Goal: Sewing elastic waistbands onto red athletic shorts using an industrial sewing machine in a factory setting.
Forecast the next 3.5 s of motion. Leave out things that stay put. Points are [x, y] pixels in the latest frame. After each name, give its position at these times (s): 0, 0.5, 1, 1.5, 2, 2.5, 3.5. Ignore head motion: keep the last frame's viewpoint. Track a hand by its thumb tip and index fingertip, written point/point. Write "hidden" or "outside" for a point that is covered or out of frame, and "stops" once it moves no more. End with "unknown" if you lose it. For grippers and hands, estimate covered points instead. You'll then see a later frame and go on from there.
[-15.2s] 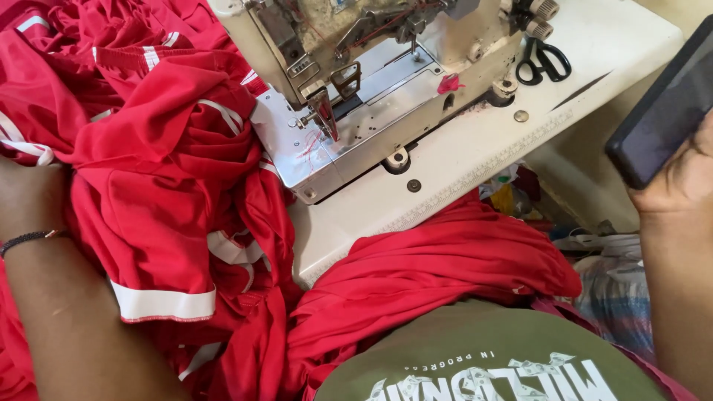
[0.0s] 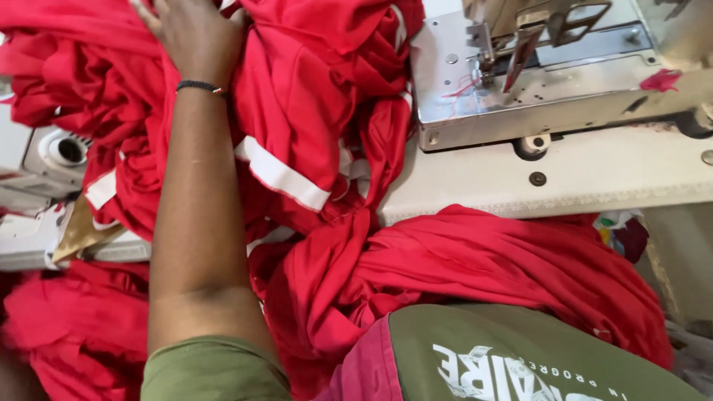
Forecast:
red shorts with white elastic waistband: [309, 95] [309, 95] [400, 172] [436, 166] [440, 165] [421, 195] [425, 171]
left hand: [241, 9]/[227, 4] [291, 237]/[265, 136] [570, 272]/[620, 238] [386, 185]/[368, 165] [363, 81]/[335, 48] [369, 196]/[368, 178] [297, 65]/[281, 90]

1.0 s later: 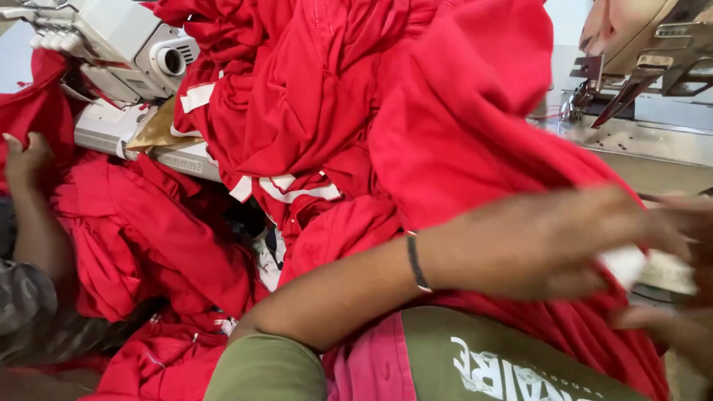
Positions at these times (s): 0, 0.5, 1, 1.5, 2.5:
red shorts with white elastic waistband: [479, 145] [497, 171] [502, 169] [475, 189] [493, 163]
left hand: [606, 282]/[674, 251] [446, 169]/[433, 151] [462, 69]/[447, 33] [428, 173]/[433, 157] [427, 23]/[405, 40]
right hand: [624, 314]/[674, 205] [561, 317]/[575, 264] [563, 247]/[570, 224] [605, 261]/[621, 239] [555, 257]/[548, 242]

